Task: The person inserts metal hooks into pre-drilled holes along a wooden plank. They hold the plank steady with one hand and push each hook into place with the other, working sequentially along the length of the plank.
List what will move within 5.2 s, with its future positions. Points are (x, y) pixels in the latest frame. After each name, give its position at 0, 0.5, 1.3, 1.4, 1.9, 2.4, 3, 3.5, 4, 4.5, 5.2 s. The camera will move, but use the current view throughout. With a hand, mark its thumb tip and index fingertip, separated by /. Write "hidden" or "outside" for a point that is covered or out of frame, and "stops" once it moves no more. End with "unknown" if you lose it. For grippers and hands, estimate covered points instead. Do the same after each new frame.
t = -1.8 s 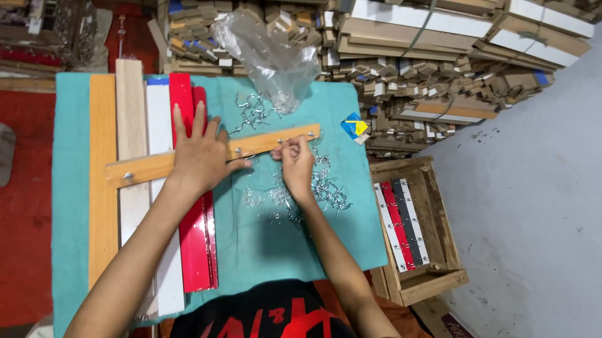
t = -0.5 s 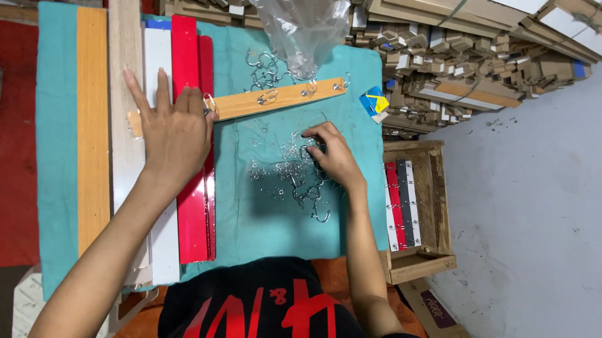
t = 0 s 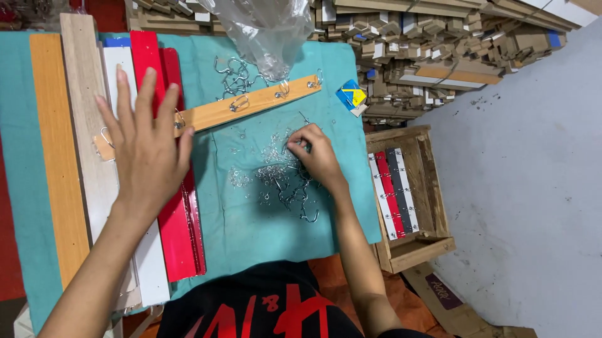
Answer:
orange wooden plank with metal hooks: (211, 115) (204, 115) (203, 115) (203, 113) (201, 113) (195, 120) (196, 120) (189, 120) (187, 120) (190, 121) (197, 121)
small metal screw eye: hidden hidden hidden hidden hidden (251, 130) (234, 111) hidden hidden hidden hidden
left hand: (188, 124)/(175, 87) (160, 140)/(142, 127) (172, 139)/(151, 111) (169, 142)/(154, 114) (154, 131)/(131, 107) (163, 145)/(146, 127) (159, 149)/(145, 128) (140, 160)/(144, 125) (130, 136)/(96, 146) (160, 148)/(133, 122) (153, 149)/(137, 119)
right hand: (289, 145)/(289, 144) (273, 134)/(277, 120) (267, 150)/(261, 143) (273, 151)/(268, 144) (263, 152)/(266, 148) (253, 129)/(251, 131) (239, 110)/(237, 114) (233, 93)/(235, 102) (195, 103)/(201, 110) (192, 112)/(196, 113) (212, 114)/(211, 116)

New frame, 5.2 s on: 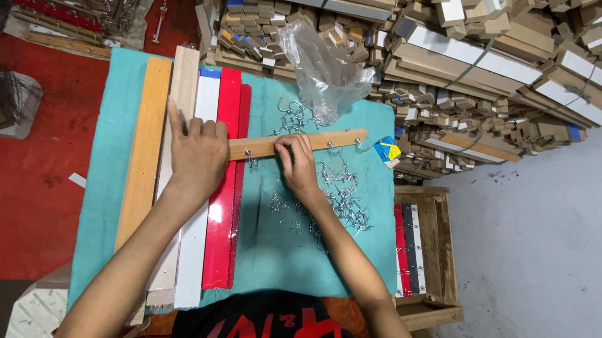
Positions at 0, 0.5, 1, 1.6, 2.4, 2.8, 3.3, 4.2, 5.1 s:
left hand: (217, 164)/(213, 137) (243, 158)/(240, 142) (228, 164)/(229, 145) (230, 162)/(225, 148) (225, 162)/(225, 151) stops
right hand: (278, 145)/(276, 146) (286, 142)/(284, 143) (273, 152)/(272, 151) (230, 144)/(228, 143) (230, 147)/(226, 145) (232, 150)/(228, 148) (230, 145)/(232, 151) (236, 155)/(238, 147) (225, 148)/(232, 151)

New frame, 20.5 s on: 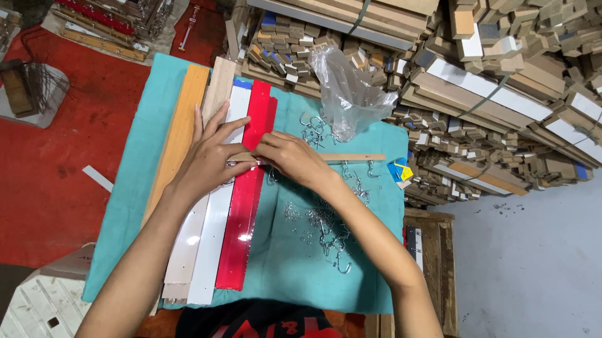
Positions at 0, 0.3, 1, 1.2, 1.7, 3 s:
left hand: (257, 166)/(250, 158) (257, 165)/(250, 159) (255, 164)/(248, 159) (256, 165)/(250, 159) (257, 165)/(248, 158) (253, 154)/(248, 157)
right hand: (258, 157)/(260, 158) (256, 153)/(262, 155) (254, 156)/(261, 158) (253, 155)/(262, 160) (256, 157)/(255, 154) (283, 160)/(284, 153)

